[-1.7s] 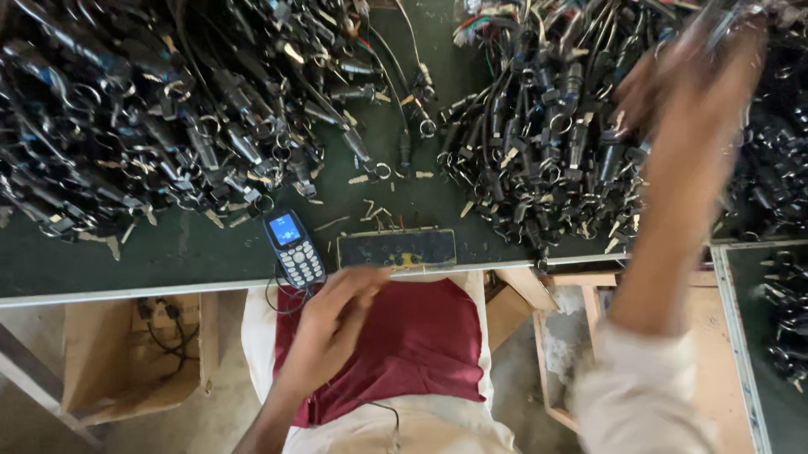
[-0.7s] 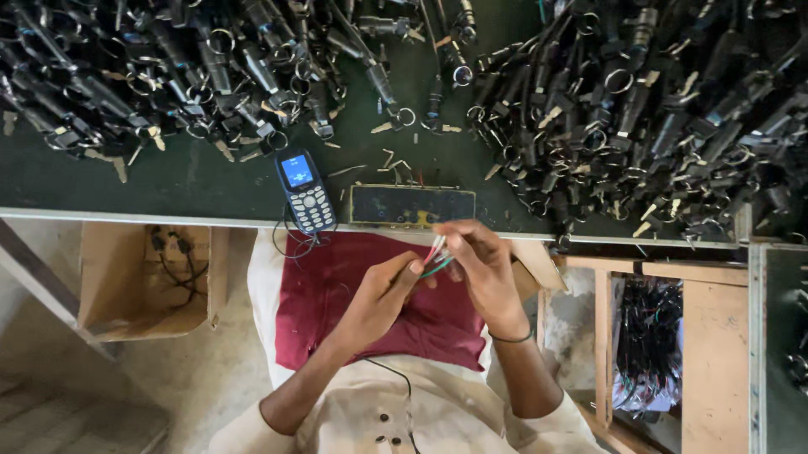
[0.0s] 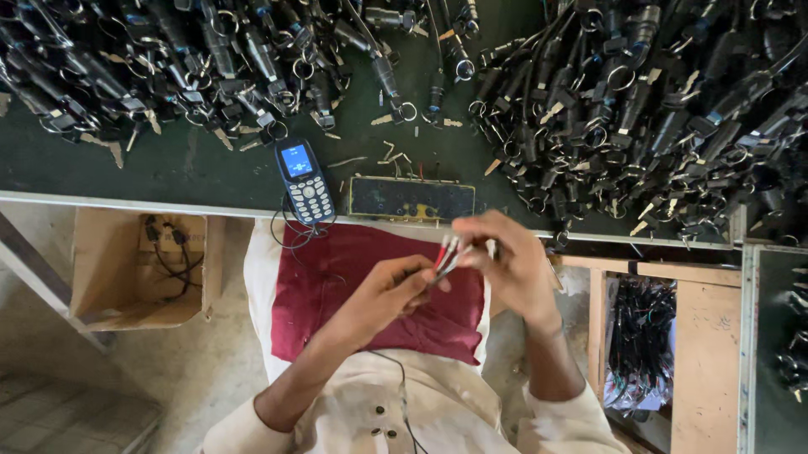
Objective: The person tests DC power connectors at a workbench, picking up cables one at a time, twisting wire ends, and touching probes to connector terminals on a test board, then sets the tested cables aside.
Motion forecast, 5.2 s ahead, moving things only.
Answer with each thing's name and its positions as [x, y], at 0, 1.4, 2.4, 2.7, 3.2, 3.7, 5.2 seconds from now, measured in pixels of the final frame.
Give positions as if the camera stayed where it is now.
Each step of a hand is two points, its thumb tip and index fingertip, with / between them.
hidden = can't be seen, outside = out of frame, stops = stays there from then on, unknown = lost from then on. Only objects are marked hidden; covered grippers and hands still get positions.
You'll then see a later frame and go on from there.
black key switch cable with colored wires: [436, 271] [408, 270] [398, 278] [402, 274] [400, 283] [402, 288] [416, 261]
left hand: [428, 271]/[438, 288] [424, 268]/[425, 268] [415, 269]/[409, 281] [419, 270]/[419, 274] [420, 275]/[421, 277] [421, 281]/[425, 282] [419, 239]/[423, 248]
right hand: [456, 256]/[455, 232] [440, 245]/[428, 252] [420, 255]/[415, 258] [427, 257]/[420, 254] [434, 263]/[427, 264] [430, 270]/[429, 272] [456, 253]/[444, 256]

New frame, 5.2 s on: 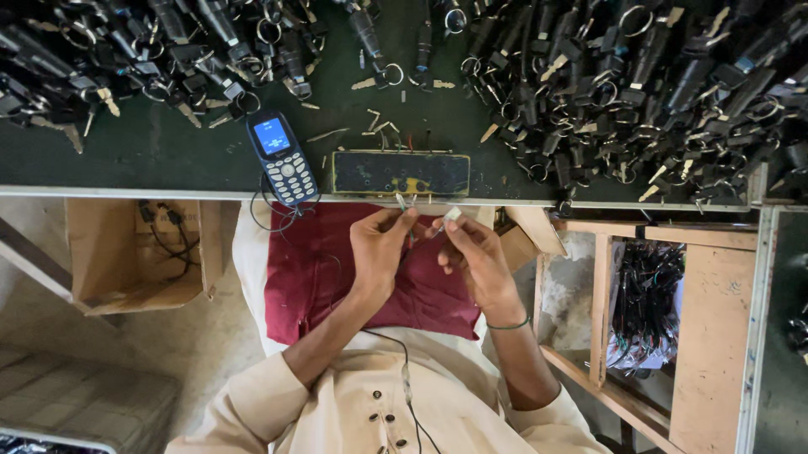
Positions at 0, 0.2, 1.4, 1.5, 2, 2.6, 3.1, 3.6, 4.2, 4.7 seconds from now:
black key switch cable with colored wires: [410, 236] [407, 238] [415, 224] [414, 223] [395, 263] [401, 237] [385, 261] [385, 260] [379, 252] [372, 247]
left hand: [412, 212]/[418, 222] [408, 214]/[413, 226] [413, 207]/[414, 212] [413, 205]/[413, 211] [393, 216]/[389, 221] [393, 208]/[390, 213] [388, 202]/[381, 215] [389, 197]/[388, 209] [440, 273]/[439, 253] [450, 266]/[449, 242]
right hand: [452, 226]/[440, 229] [448, 229]/[438, 235] [429, 210]/[422, 226] [428, 207]/[419, 220] [413, 209]/[406, 214] [414, 209]/[408, 213] [426, 223]/[413, 225] [417, 258]/[412, 250] [462, 256]/[462, 251] [541, 223]/[539, 206]

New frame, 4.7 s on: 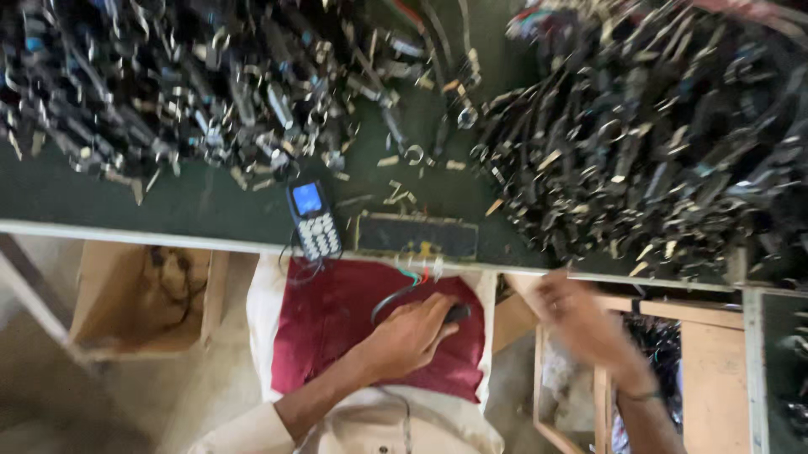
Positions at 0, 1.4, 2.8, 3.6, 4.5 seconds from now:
black key switch cable with colored wires: [383, 309] [378, 310] [415, 355] [424, 350] [379, 360]
left hand: [456, 332]/[456, 308] [451, 329]/[449, 296] [401, 262]/[397, 269] [403, 260]/[400, 263] [516, 417]/[534, 361]
right hand: [542, 295]/[539, 280] [479, 293]/[470, 287] [497, 297]/[487, 288] [508, 294]/[495, 282] [548, 340]/[554, 279]

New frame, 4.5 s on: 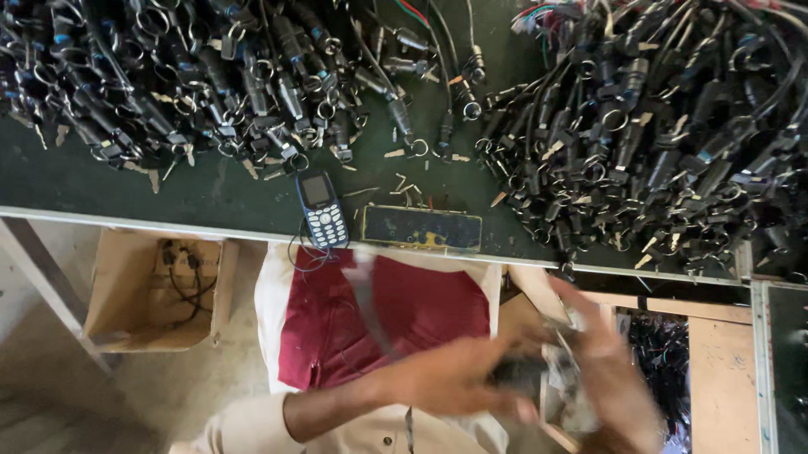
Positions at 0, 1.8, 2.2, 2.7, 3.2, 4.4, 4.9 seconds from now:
black key switch cable with colored wires: [385, 347] [355, 91] stops
black key switch cable with colored wires: hidden [539, 167] [385, 265] [372, 276] [506, 284] hidden hidden
left hand: [519, 398]/[536, 345] [440, 280]/[449, 265] [377, 257]/[400, 266] [370, 265]/[383, 262] [500, 284]/[515, 274] unknown
right hand: [551, 326]/[557, 268] [522, 298]/[518, 265] [538, 261]/[542, 257] [539, 304]/[535, 307] [501, 320]/[497, 316] [519, 267]/[520, 267] [514, 266]/[520, 265]

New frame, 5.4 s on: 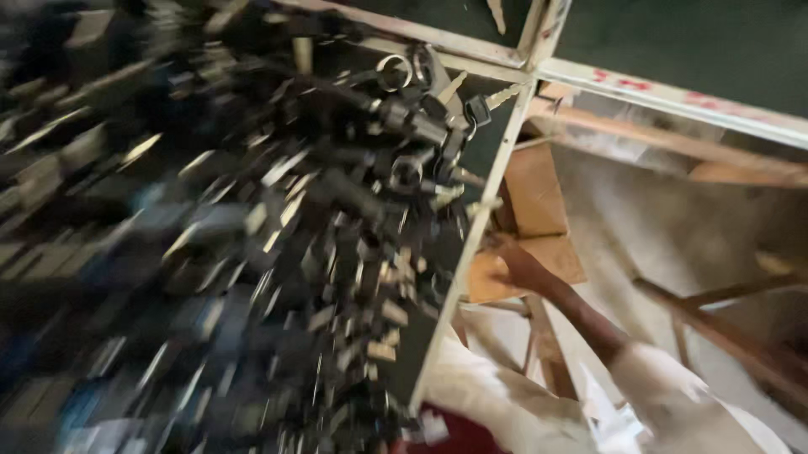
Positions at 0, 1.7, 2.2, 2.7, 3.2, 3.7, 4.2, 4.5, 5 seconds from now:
left hand: [382, 415]/[371, 401] outside outside outside outside outside outside outside outside

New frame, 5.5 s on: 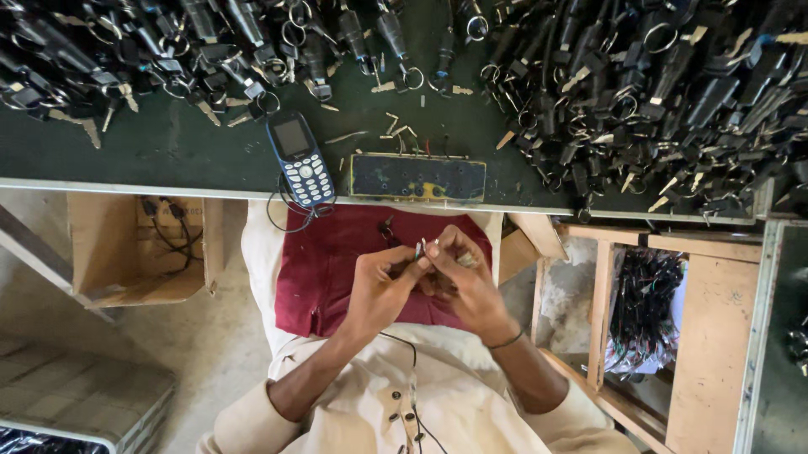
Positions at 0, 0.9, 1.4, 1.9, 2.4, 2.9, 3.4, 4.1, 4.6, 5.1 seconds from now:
black key switch cable with colored wires: [407, 262] [410, 256] [416, 249] [423, 237] [422, 238] [415, 237] [415, 256] [413, 262] [405, 269] [407, 253]
left hand: [428, 260]/[432, 268] [417, 228]/[421, 240] [422, 217]/[425, 228] [424, 213]/[422, 219] [418, 208]/[417, 216] [409, 208]/[404, 217] [412, 215]/[407, 221] [405, 214]/[402, 228] [406, 206]/[410, 218] [401, 204]/[402, 215]
right hand: [435, 245]/[440, 249] [453, 245]/[439, 229] [460, 231]/[448, 234] [441, 220]/[436, 238] [442, 217]/[432, 233] [425, 219]/[420, 230] [427, 215]/[421, 219] [425, 214]/[420, 220] [419, 251]/[399, 229] [462, 260]/[459, 247]

